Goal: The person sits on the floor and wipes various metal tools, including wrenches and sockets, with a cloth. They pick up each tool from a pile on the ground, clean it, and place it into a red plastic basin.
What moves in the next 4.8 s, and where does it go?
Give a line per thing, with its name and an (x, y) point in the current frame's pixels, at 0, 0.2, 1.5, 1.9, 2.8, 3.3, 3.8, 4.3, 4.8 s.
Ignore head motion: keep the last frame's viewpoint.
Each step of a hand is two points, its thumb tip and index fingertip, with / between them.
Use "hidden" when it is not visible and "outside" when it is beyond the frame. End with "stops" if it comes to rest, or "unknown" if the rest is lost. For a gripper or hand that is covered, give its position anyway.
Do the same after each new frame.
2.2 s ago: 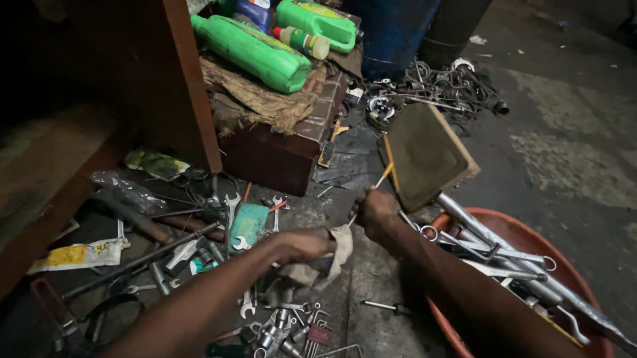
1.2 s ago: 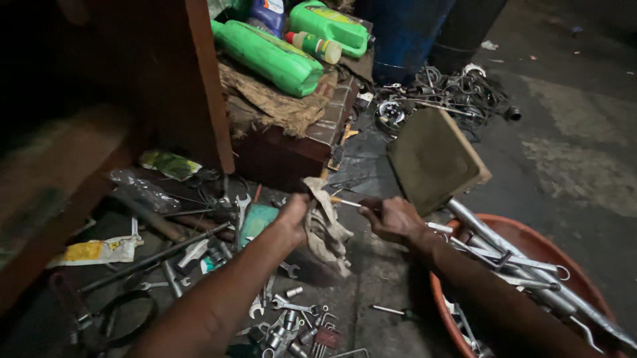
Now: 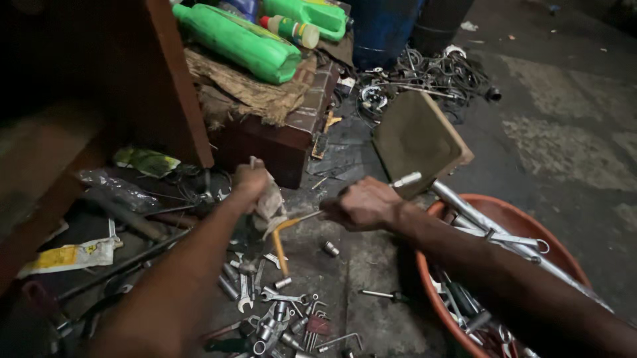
dirty beige cloth with star print: (267, 202) (305, 205) (247, 207) (256, 214) (293, 238) (295, 235) (299, 229) (298, 234) (294, 214)
T-handle socket wrench with yellow handle: (323, 212) (387, 219) (512, 289) stops
short chrome socket: (330, 249) (330, 249) (331, 250) hidden hidden hidden hidden hidden (315, 208)
left hand: (260, 163)/(259, 173) (284, 173)/(292, 179) (240, 190)/(251, 188) (243, 190)/(259, 193) (299, 217)/(311, 221) (291, 214)/(307, 222) (291, 209)/(300, 217) (296, 213)/(310, 217) (296, 213)/(301, 201)
right hand: (337, 217)/(342, 211) (395, 224)/(391, 217) (340, 249)/(345, 240) (326, 261)/(336, 253) (315, 254)/(319, 244) (316, 250)/(317, 242) (319, 224)/(312, 224) (316, 218)/(310, 217) (332, 193)/(312, 204)

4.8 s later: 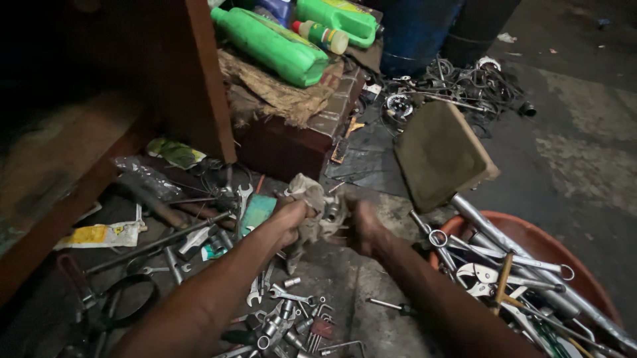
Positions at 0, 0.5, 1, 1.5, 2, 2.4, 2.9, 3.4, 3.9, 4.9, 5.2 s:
dirty beige cloth with star print: (311, 211) (301, 204) (326, 206) (339, 199) (349, 208) (401, 216) (374, 226) (346, 226) (351, 208) (341, 243) (348, 201)
large dark steel socket: hidden hidden hidden (285, 226) (285, 226) (300, 220) (320, 213) (339, 205) hidden hidden hidden
left hand: (312, 210)/(318, 199) (292, 179)/(309, 186) (314, 179)/(334, 188) (305, 185)/(312, 184) (310, 195)/(310, 185) (285, 221)/(284, 212) (292, 235)/(293, 223) (343, 224)/(343, 200) (340, 183)/(335, 183) (348, 186)/(338, 182) (341, 167)/(343, 179)
right hand: (349, 193)/(329, 202) (380, 217)/(379, 222) (383, 208)/(377, 210) (382, 188)/(367, 187) (384, 190)/(374, 193) (421, 200)/(408, 210) (395, 214)/(384, 218) (356, 215)/(347, 214) (348, 192)/(342, 187) (344, 186)/(329, 190) (352, 184)/(342, 185)

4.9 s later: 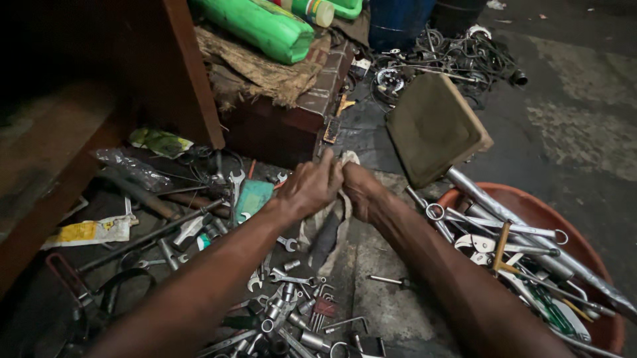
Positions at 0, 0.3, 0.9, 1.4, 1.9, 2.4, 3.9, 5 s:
dirty beige cloth with star print: (333, 221) (339, 178) (349, 177) (335, 194) (329, 200) (323, 213) (343, 236) (290, 228)
left hand: (338, 162)/(328, 160) (330, 144)/(333, 156) (336, 152)/(350, 167) (309, 204)/(309, 192) (323, 225)/(325, 213) (308, 195)/(307, 182) (317, 196)/(311, 182) (320, 203)/(312, 204)
right hand: (334, 163)/(319, 168) (342, 161)/(332, 163) (352, 182)/(346, 171) (347, 187)/(339, 192) (336, 208)/(327, 202) (335, 190)/(322, 188) (348, 201)/(340, 204) (415, 213)/(402, 195)

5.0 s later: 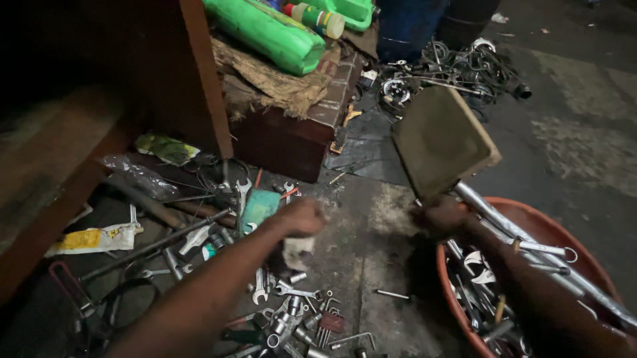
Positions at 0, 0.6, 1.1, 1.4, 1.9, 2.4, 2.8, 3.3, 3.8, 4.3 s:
dirty beige cloth with star print: (298, 247) (271, 240) (273, 236) (288, 216) (307, 196) (330, 236) (323, 209) (345, 233) (321, 222) (314, 220)
small chrome socket: hidden hidden hidden hidden (362, 225) hidden hidden hidden (334, 205) hidden
left hand: (328, 221)/(320, 222) (291, 194)/(273, 188) (287, 191)/(274, 185) (316, 197)/(308, 189) (279, 179)/(289, 180) (330, 221)/(327, 233) (299, 201)/(293, 203) (339, 221)/(352, 228) (319, 207)/(332, 208) (310, 191)/(326, 197)
right hand: (424, 233)/(411, 214) (377, 215)/(381, 210) (361, 227)/(359, 226) (340, 205)/(339, 215) (369, 198)/(357, 207) (340, 212)/(338, 202) (367, 182)/(366, 184) (353, 161)/(350, 157) (349, 162)/(345, 168) (346, 206)/(345, 206)

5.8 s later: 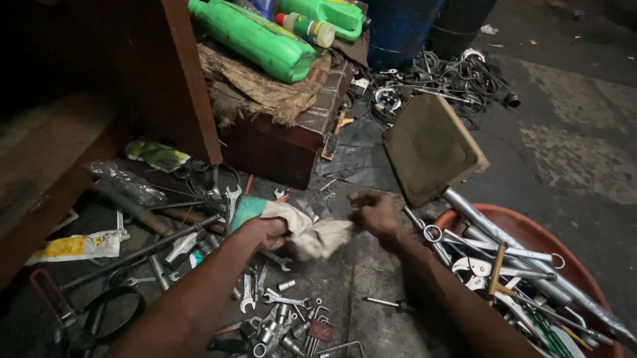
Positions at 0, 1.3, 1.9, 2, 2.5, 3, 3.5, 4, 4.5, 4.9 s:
dirty beige cloth with star print: (309, 231) (317, 220) (313, 220) (312, 220) (305, 217) (303, 207) (290, 199) (330, 211) (319, 233) (367, 227)
small chrome socket: hidden hidden hidden hidden (314, 207) (327, 216) hidden hidden hidden hidden
left hand: (302, 218)/(302, 219) (328, 202)/(328, 206) (331, 203)/(329, 204) (329, 203)/(327, 206) (311, 194)/(319, 199) (318, 201)/(324, 202) (281, 170)/(293, 174) (319, 174)/(334, 187) (302, 205)/(308, 217) (262, 257)/(266, 245)
right hand: (355, 214)/(352, 201) (352, 197)/(351, 178) (341, 201)/(346, 177) (338, 203)/(340, 176) (324, 229)/(327, 203) (325, 219)/(323, 206) (420, 207)/(412, 204) (362, 215)/(351, 220) (339, 223)/(324, 228) (367, 214)/(361, 222)

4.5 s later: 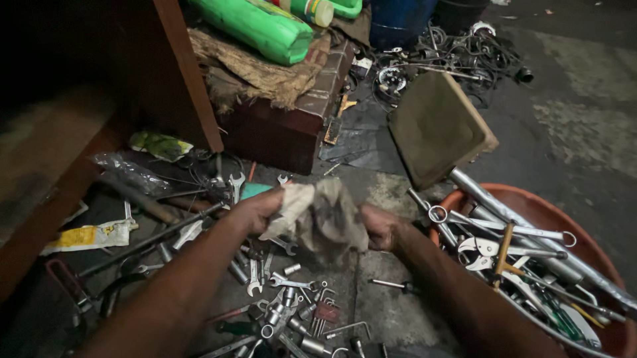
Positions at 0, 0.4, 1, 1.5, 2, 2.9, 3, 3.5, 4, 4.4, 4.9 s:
dirty beige cloth with star print: (320, 217) (370, 210) (341, 222) (336, 225) (347, 235) (339, 200) (323, 203) (317, 246) (333, 222) (315, 237) (347, 224)
double open-ended steel wrench: (280, 243) (276, 243) (322, 208) (313, 220) (322, 218) (330, 204) (327, 198) (308, 190) (301, 198) (295, 209) (291, 212)
left hand: (303, 189)/(310, 201) (266, 242)/(270, 230) (318, 218)/(318, 214) (307, 226)/(311, 224) (301, 223)/(318, 214) (288, 179)/(302, 186) (285, 171)/(304, 177) (310, 192)/(318, 201) (282, 186)/(288, 189) (281, 190)/(288, 192) (299, 204)/(302, 210)
right hand: (340, 207)/(325, 212) (370, 197)/(363, 206) (346, 216)/(337, 220) (346, 217)/(344, 224) (351, 213)/(341, 216) (340, 199)/(332, 196) (326, 206)/(319, 201) (322, 232)/(310, 225) (343, 196)/(328, 208) (328, 228)/(315, 220) (354, 209)/(344, 208)

